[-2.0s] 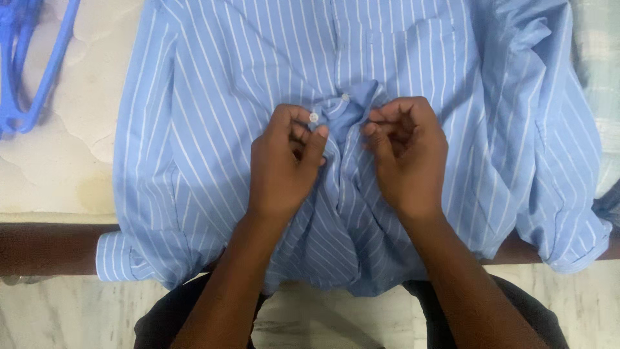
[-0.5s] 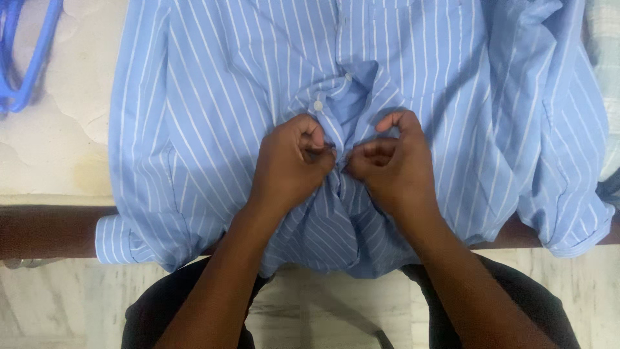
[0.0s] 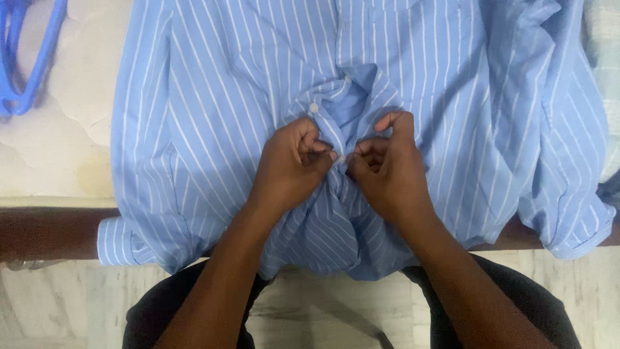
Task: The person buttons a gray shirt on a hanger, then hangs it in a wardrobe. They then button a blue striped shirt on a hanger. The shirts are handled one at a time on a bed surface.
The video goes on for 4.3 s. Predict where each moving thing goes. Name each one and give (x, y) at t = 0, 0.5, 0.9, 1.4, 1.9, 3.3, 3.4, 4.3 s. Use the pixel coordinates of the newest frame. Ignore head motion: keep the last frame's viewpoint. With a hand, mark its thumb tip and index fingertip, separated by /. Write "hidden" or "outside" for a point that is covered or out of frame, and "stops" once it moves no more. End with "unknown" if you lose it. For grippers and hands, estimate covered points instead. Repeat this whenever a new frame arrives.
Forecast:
left hand: (334, 153)/(312, 152) (315, 149)/(318, 148) (331, 175)/(312, 173) (335, 198)/(326, 171) (328, 203)/(327, 175) (338, 194)/(326, 165) (335, 194)/(325, 166) (327, 183)/(314, 163)
right hand: (354, 155)/(379, 129) (362, 143)/(384, 121) (348, 182)/(367, 181) (350, 177)/(359, 176) (355, 198)/(352, 184) (361, 188)/(373, 163) (360, 190)/(373, 162) (356, 197)/(356, 174)

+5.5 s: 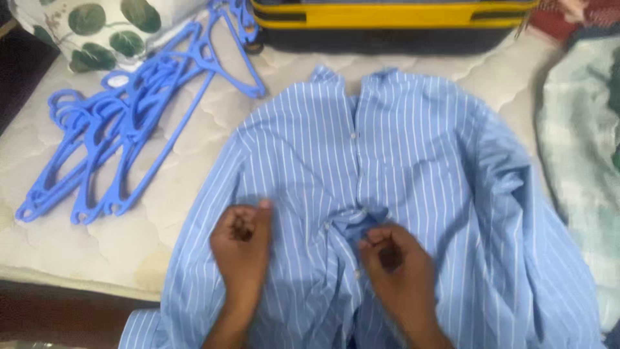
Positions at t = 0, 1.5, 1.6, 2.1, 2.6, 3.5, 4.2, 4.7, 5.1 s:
blue striped shirt: (358, 233) (358, 233) (358, 233) (368, 232) (386, 262) (368, 267) (368, 273) (366, 270) (350, 259)
blue plastic hanger: (155, 134) (172, 113) (176, 121) (219, 143) (317, 180) (321, 170) (303, 182) (319, 175) (358, 181)
left hand: (266, 202)/(260, 220) (136, 177)/(127, 182) (147, 176)/(138, 178) (189, 189)/(198, 188) (241, 227)/(247, 222) (219, 186)/(227, 206) (203, 187)/(208, 207) (222, 184)/(228, 205) (271, 191)/(279, 215)
right hand: (362, 242)/(370, 235) (370, 240)/(371, 232) (373, 232)/(382, 226) (358, 260)/(359, 246) (372, 307)/(369, 302) (381, 205)/(389, 177) (436, 196)/(443, 182) (447, 175)/(453, 173) (384, 211)/(390, 200)

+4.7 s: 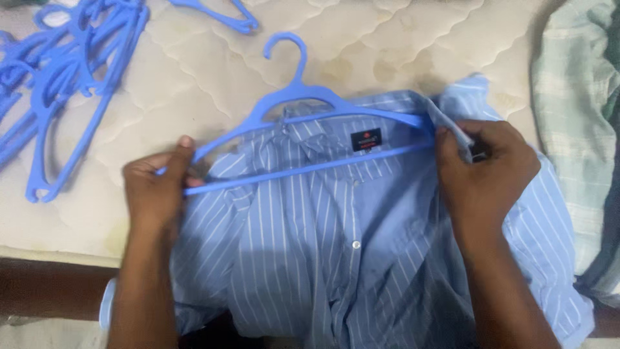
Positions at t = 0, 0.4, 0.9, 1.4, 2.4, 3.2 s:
blue striped shirt: (368, 242) (371, 247) (375, 255) (371, 253) (367, 258) (359, 259)
blue plastic hanger: (302, 131) (346, 138) (380, 131) (377, 135) (386, 135) (373, 146)
left hand: (188, 141)/(197, 166) (247, 149)/(257, 177) (262, 156)/(293, 170) (373, 199)/(344, 187) (305, 200)/(297, 212) (352, 182)/(347, 177)
right hand: (446, 131)/(453, 128) (375, 171)/(382, 159) (332, 192)/(331, 181) (365, 169)/(359, 169) (347, 189)/(354, 184) (395, 174)/(408, 189)

